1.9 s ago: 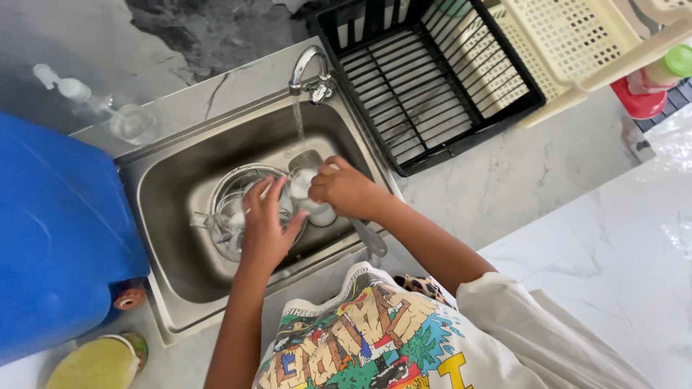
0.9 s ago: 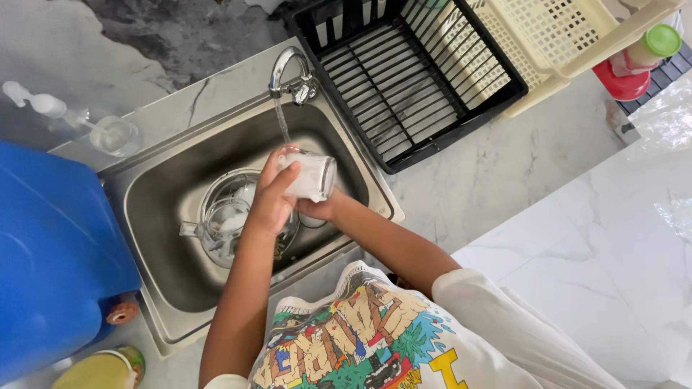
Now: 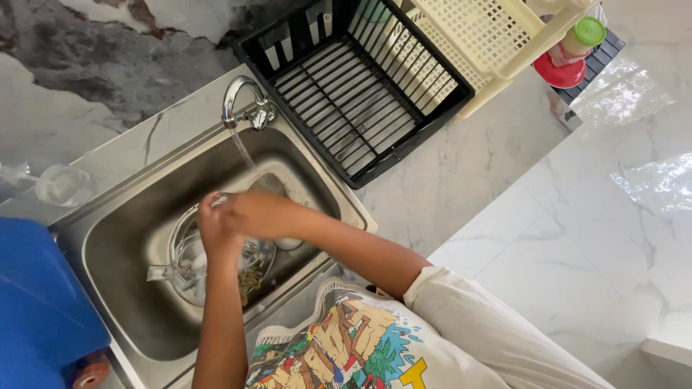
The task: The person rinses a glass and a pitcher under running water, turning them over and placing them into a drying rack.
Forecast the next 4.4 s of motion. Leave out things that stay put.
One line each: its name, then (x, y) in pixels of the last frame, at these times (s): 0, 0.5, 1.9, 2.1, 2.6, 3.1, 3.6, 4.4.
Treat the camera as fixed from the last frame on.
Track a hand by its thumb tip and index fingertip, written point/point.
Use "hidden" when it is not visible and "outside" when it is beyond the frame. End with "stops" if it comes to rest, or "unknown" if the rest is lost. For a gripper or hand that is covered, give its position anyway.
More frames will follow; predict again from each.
clear drinking glass: (225, 207) (237, 209) (248, 160) (255, 158) (246, 154) (237, 160) (234, 158) (230, 162)
left hand: (232, 209)/(219, 198) (226, 194)/(228, 199) (248, 172)/(247, 166) (244, 159)/(244, 153) (230, 147)/(214, 138) (247, 248)/(243, 236) (221, 303)/(207, 294) (218, 306)/(206, 295)
right hand: (220, 227)/(229, 236) (230, 199)/(235, 186) (255, 138)/(247, 161) (265, 140)/(255, 163) (264, 143)/(247, 167) (230, 173)/(237, 153) (214, 169)/(235, 147) (215, 176)/(236, 148)

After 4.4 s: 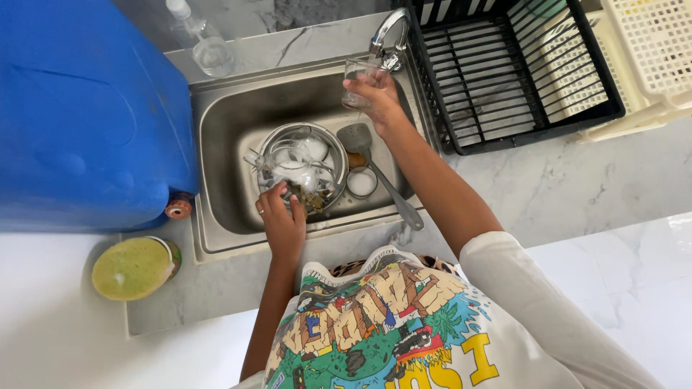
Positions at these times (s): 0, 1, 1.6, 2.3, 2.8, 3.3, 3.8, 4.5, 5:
clear drinking glass: (361, 83) (375, 82) (355, 125) (350, 130) (367, 145) (350, 148) (372, 92) (365, 74) (365, 82)
left hand: (293, 205)/(288, 191) (292, 206)/(285, 189) (302, 199)/(303, 188) (334, 128)/(336, 144) (380, 140)/(381, 126) (342, 114)/(341, 138) (322, 121)/(317, 114) (325, 202)/(329, 191) (326, 209)/(329, 201)
right hand: (347, 88)/(369, 75) (354, 89)/(384, 75) (335, 151)/(358, 105) (344, 169)/(346, 112) (376, 111)/(340, 137) (356, 122)/(334, 148) (379, 77)/(357, 97) (389, 60)/(349, 66) (382, 63)/(354, 59)

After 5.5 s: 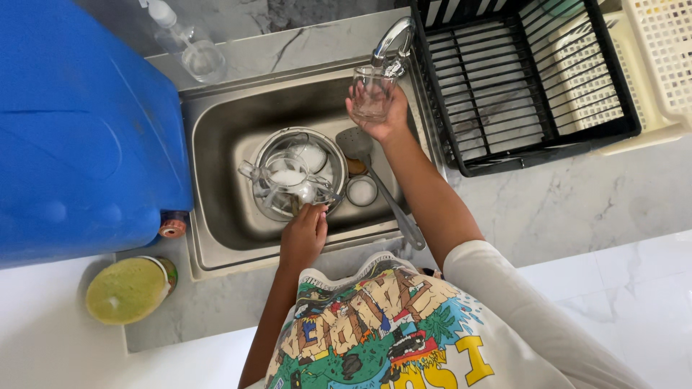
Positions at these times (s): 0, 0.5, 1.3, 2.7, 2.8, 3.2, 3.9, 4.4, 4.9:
clear drinking glass: (372, 93) (370, 93) (374, 107) (385, 96) (377, 92) (369, 88) (355, 103) (351, 124) (375, 155)
left hand: (324, 222)/(327, 215) (326, 221)/(329, 215) (394, 81)/(372, 95) (393, 84)/(383, 92) (391, 106)/(392, 89) (380, 111)/(378, 106) (351, 103)/(356, 97) (325, 126)/(332, 123) (263, 219)/(254, 208)
right hand: (381, 78)/(367, 85) (402, 66)/(358, 83) (383, 81)/(354, 105) (400, 93)/(391, 103) (408, 82)/(387, 99) (395, 81)/(376, 100) (360, 101)/(365, 102) (341, 151)/(365, 110) (364, 188)/(387, 144)

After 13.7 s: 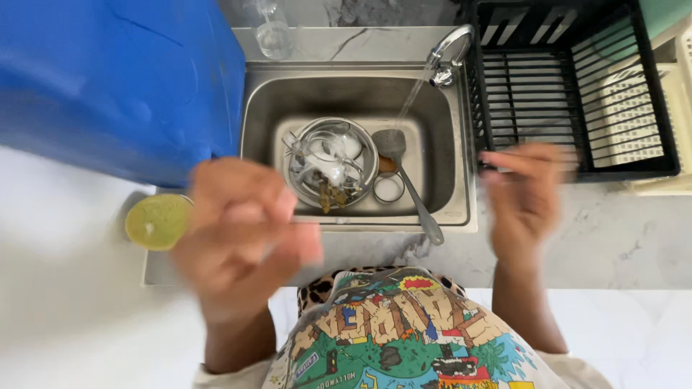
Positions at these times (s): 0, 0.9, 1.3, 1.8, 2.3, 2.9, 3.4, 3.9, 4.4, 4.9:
clear drinking glass: (345, 147) (347, 127) (349, 141) (374, 128) (418, 94) (421, 96) (415, 95) (418, 94) (417, 88) (424, 92)
left hand: (328, 257)/(325, 247) (349, 148)/(349, 135) (348, 144)/(348, 144) (374, 125)/(372, 128) (415, 74)/(417, 83) (424, 104)/(422, 103) (420, 99)/(419, 98) (424, 89)/(417, 83) (398, 82)/(402, 85) (430, 108)/(426, 106)
right hand: (511, 188)/(502, 176) (411, 119)/(400, 116) (420, 74)/(408, 66) (429, 82)/(413, 78) (410, 111)/(437, 93) (443, 94)/(413, 110) (428, 113)/(403, 127) (386, 189)/(383, 186) (397, 211)/(392, 209) (395, 204)/(394, 204)

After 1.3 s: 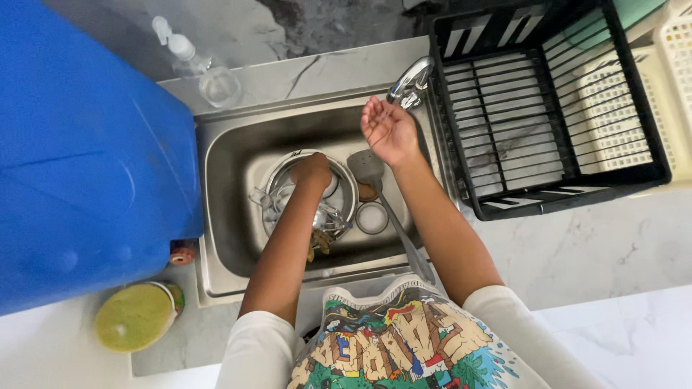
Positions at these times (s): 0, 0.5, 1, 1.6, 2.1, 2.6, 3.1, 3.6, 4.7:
clear drinking glass: (322, 182) (345, 168) (385, 131) (387, 135) (380, 140) (385, 132) (382, 127) (390, 133) (375, 140)
left hand: (324, 182)/(323, 180) (345, 161)/(345, 162) (379, 106)/(382, 112) (393, 140)/(391, 137) (388, 139)/(386, 137) (390, 124)/(382, 116) (361, 120)/(367, 123) (400, 143)/(396, 142) (393, 145)/(386, 141)
right hand: (383, 105)/(370, 98) (395, 116)/(377, 113) (379, 150)/(405, 122) (412, 126)/(383, 144) (399, 147)/(376, 162) (369, 233)/(366, 228) (384, 254)/(379, 251) (381, 244)/(380, 243) (388, 238)/(384, 238)

